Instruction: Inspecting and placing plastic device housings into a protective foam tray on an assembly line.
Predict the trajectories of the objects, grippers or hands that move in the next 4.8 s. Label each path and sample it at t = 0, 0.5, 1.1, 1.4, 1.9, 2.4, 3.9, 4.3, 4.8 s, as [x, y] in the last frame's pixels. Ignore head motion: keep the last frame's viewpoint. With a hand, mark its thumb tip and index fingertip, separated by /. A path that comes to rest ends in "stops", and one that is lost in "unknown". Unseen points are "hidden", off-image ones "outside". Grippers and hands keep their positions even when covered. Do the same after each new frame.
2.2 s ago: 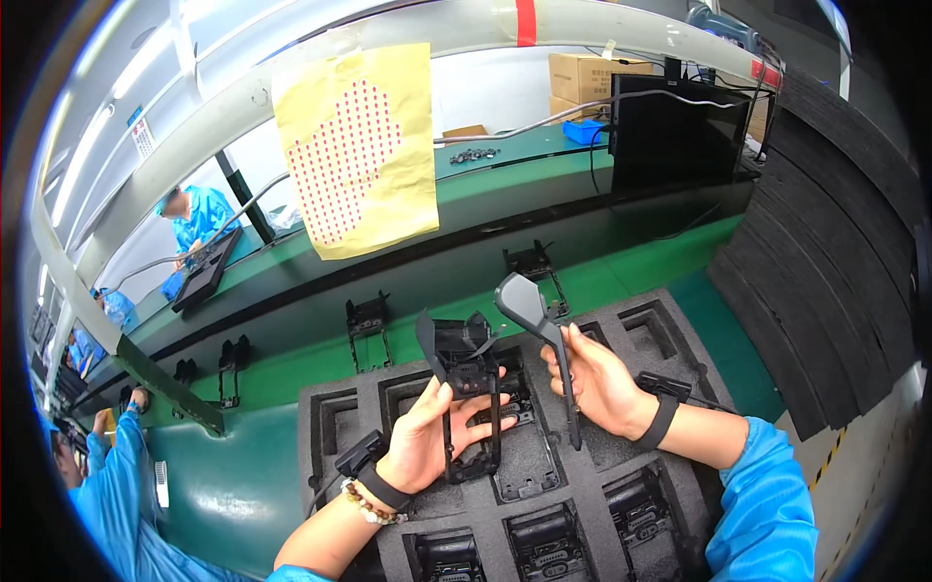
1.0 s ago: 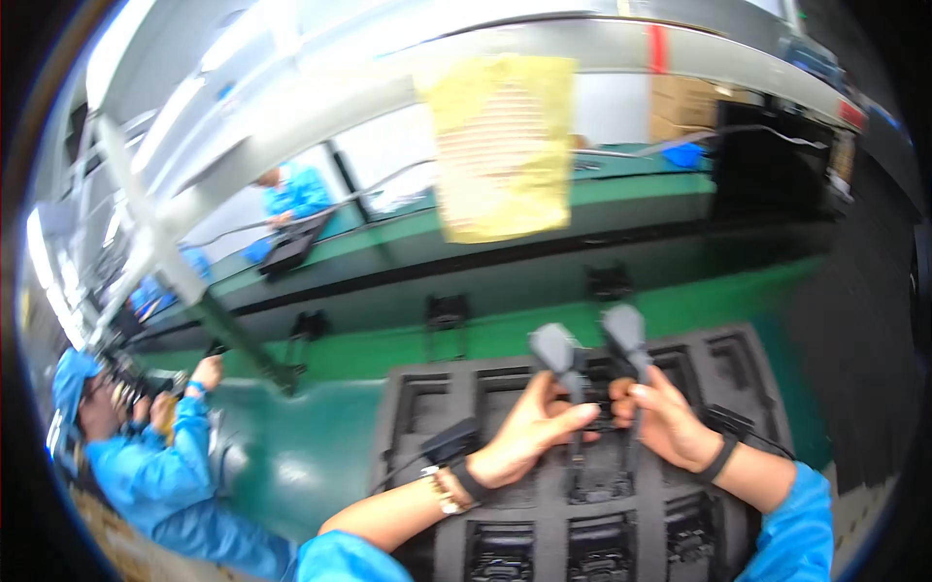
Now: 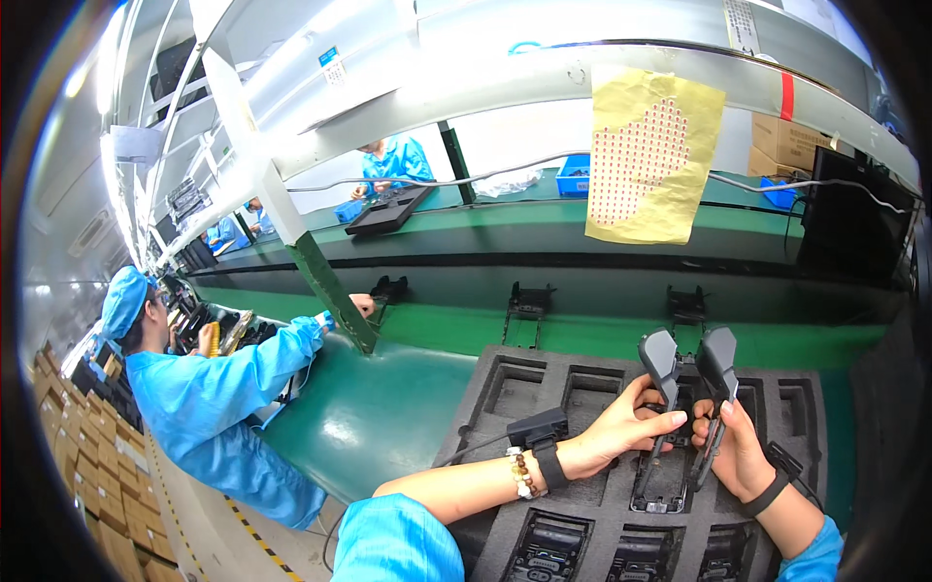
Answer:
black plastic device housing: [717, 393] [729, 387] [743, 387] [748, 388] [748, 383] [741, 384] [753, 306] [745, 310] [750, 304]
black plastic device housing: [663, 393] [652, 400] [648, 402] [644, 399] stops
left hand: [678, 415]/[666, 386] [668, 417]/[665, 383] [665, 417]/[661, 385] [652, 397]/[660, 385] [632, 365]/[662, 385] [632, 363]/[661, 384] [647, 384]/[663, 400] [640, 381]/[664, 401] [637, 381]/[658, 408]
right hand: [723, 406]/[710, 387] [716, 408]/[704, 387] [709, 406]/[699, 386] [730, 390]/[697, 392] [743, 379]/[710, 388] [736, 383]/[713, 393] [734, 323]/[770, 297] [730, 338]/[763, 293] [730, 320]/[766, 286]

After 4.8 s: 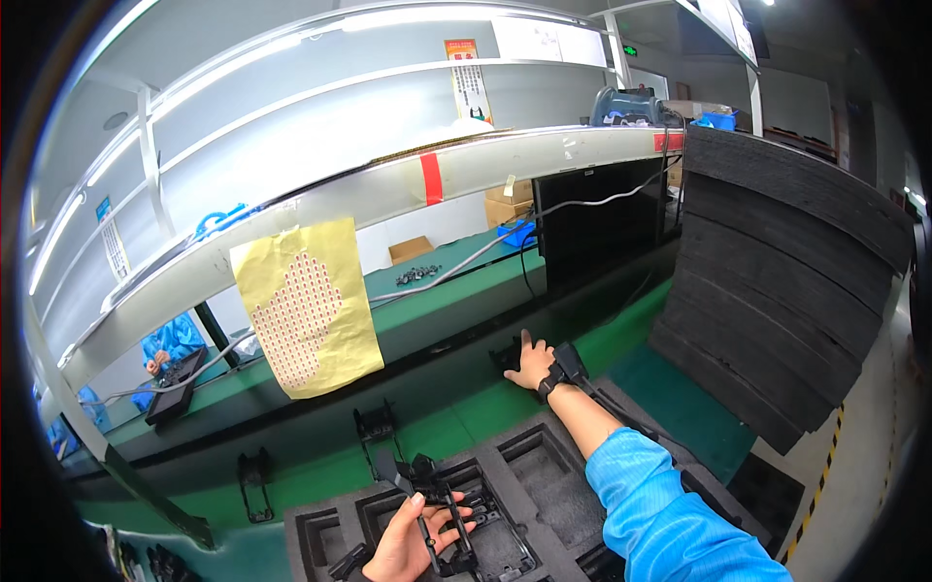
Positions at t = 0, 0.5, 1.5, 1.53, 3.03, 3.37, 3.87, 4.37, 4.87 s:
black plastic device housing: [511, 358] [495, 400] stops
black plastic device housing: [430, 509] [366, 490] [583, 347] [581, 346] [615, 332] [611, 337] [606, 336] [589, 332] [570, 361]
left hand: [414, 495]/[451, 505] [377, 483]/[390, 463] [411, 486]/[423, 471] [412, 489]/[422, 473] [433, 502]/[443, 494] [434, 504]/[443, 497] unknown
right hand: [507, 375]/[528, 327] [426, 432]/[425, 427] [587, 326]/[582, 331] [592, 325]/[588, 330] [627, 342]/[630, 328] [627, 345]/[623, 329] [622, 330]/[620, 331] [612, 334]/[627, 330] [622, 338]/[617, 333]

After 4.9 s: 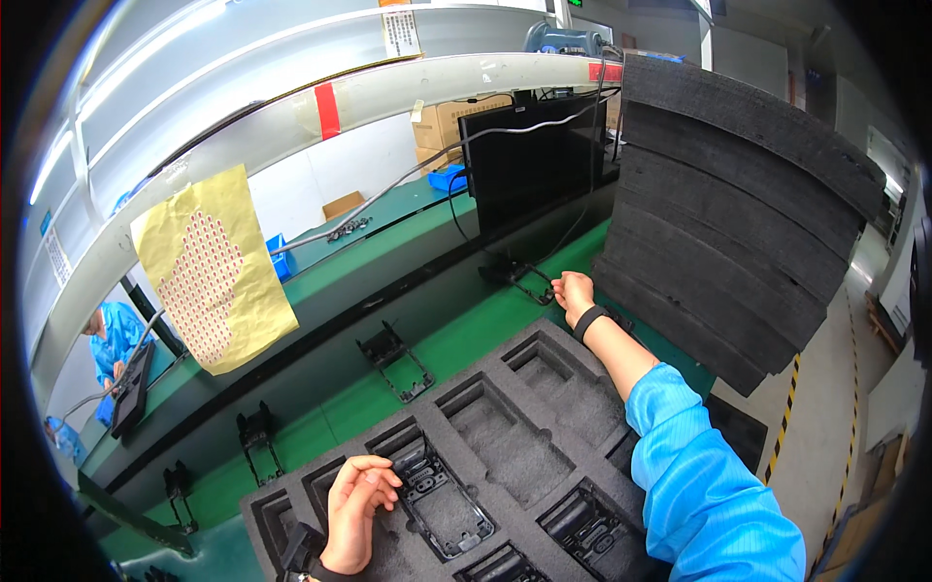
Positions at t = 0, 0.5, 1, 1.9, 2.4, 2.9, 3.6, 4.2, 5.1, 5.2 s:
black plastic device housing: [437, 496] [437, 496] [437, 496] [437, 496] [455, 470] [407, 484] [361, 468] [354, 451] [339, 458] [338, 459]
black plastic device housing: [590, 528] [590, 528] [590, 528] [590, 528] [613, 530] [586, 522] [445, 376] [419, 377] [406, 405] [403, 409]
right hand: [565, 277]/[559, 272] [570, 270]/[565, 263] [568, 270]/[559, 264] [583, 536]/[558, 506] [638, 526]/[604, 501] [605, 504]/[591, 488] [468, 379]/[445, 366] [428, 391]/[407, 348] [409, 413]/[395, 377] [409, 407]/[393, 383]

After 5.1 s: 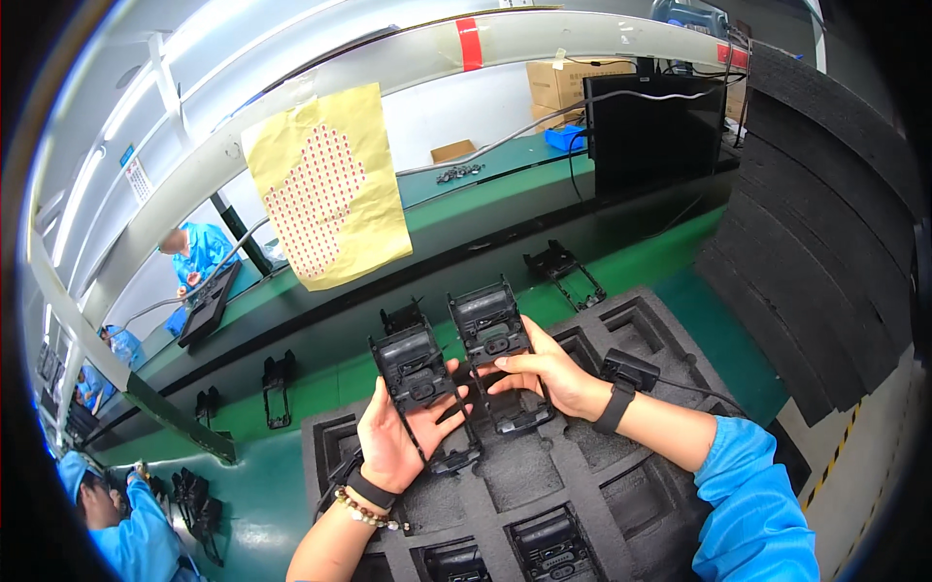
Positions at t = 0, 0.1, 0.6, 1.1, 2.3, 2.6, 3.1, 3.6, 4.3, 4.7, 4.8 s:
black plastic device housing: [424, 390] [424, 390] [432, 400] [451, 409] [452, 407] [451, 407] hidden hidden [452, 408] stops
black plastic device housing: [498, 351] [495, 354] [490, 355] [499, 359] [484, 372] [483, 372] [484, 372] [484, 373] [486, 370] stops
left hand: [379, 372]/[433, 355] [382, 372]/[431, 352] [428, 391]/[419, 358] [456, 409]/[419, 367] [449, 401]/[418, 375] [448, 401]/[422, 375] unknown
right hand: [500, 358]/[492, 321] [502, 353]/[489, 326] [509, 335]/[487, 345] [498, 357]/[488, 358] [485, 362]/[477, 372] [484, 360]/[478, 376] [484, 360]/[480, 376] [485, 360]/[479, 375] [488, 354]/[477, 371] [496, 339]/[481, 360] [493, 343]/[481, 364]

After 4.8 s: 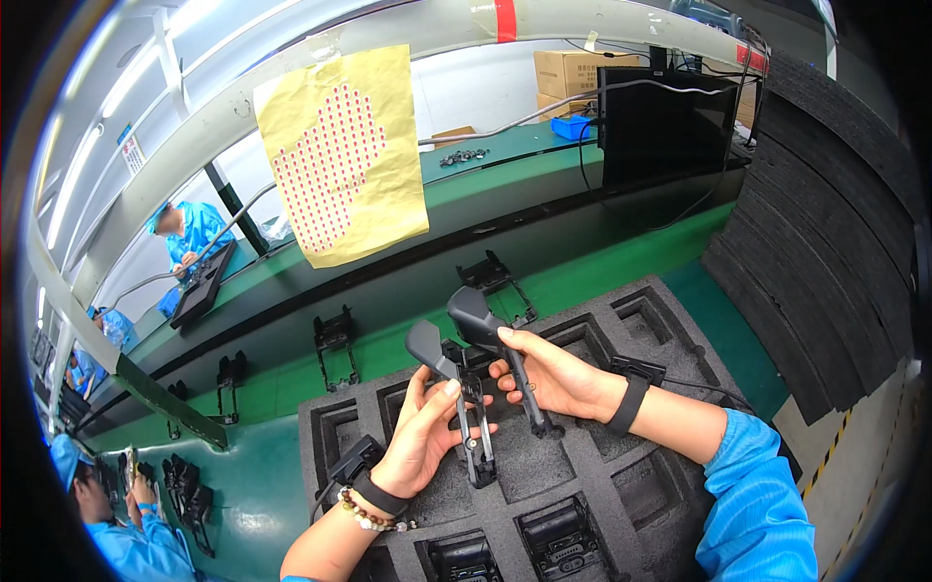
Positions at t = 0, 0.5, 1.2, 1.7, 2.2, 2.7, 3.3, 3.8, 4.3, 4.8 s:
black plastic device housing: [502, 352] [500, 353] [494, 365] stops
left hand: [454, 383]/[448, 360] [455, 382]/[434, 366] [454, 382]/[431, 371] stops
right hand: [505, 326]/[490, 348] [500, 332]/[489, 352] [498, 340]/[479, 371] [495, 346]/[471, 376] [492, 345]/[473, 376] [493, 346]/[470, 373] [492, 346]/[472, 377] [490, 352]/[479, 354] stops

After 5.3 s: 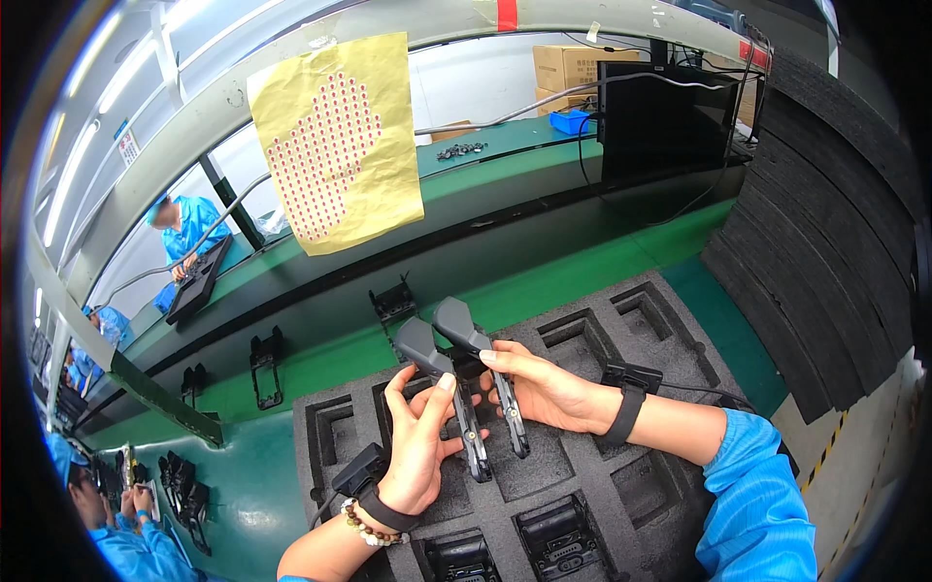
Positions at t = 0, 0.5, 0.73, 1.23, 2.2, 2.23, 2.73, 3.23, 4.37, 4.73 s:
black plastic device housing: [451, 388] [446, 390] [447, 389] [447, 389] [417, 366] [417, 366] [426, 365] [433, 370] [420, 366] hidden
black plastic device housing: [489, 365] [489, 374] [489, 375] [489, 374] [514, 309] [514, 309] [515, 304] [510, 310] stops
left hand: [449, 379]/[422, 371] [442, 381]/[416, 374] [444, 379]/[416, 373] [442, 381]/[418, 373] [391, 347]/[403, 347] [392, 346]/[404, 346] [398, 351]/[424, 342] [400, 354]/[425, 354] [376, 348]/[427, 330] unknown
right hand: [489, 350]/[476, 354] [489, 356]/[476, 364] [489, 357]/[473, 366] [489, 356]/[474, 368] [546, 283]/[501, 297] [546, 282]/[502, 296] [549, 279]/[513, 291] [542, 284]/[510, 299] stops

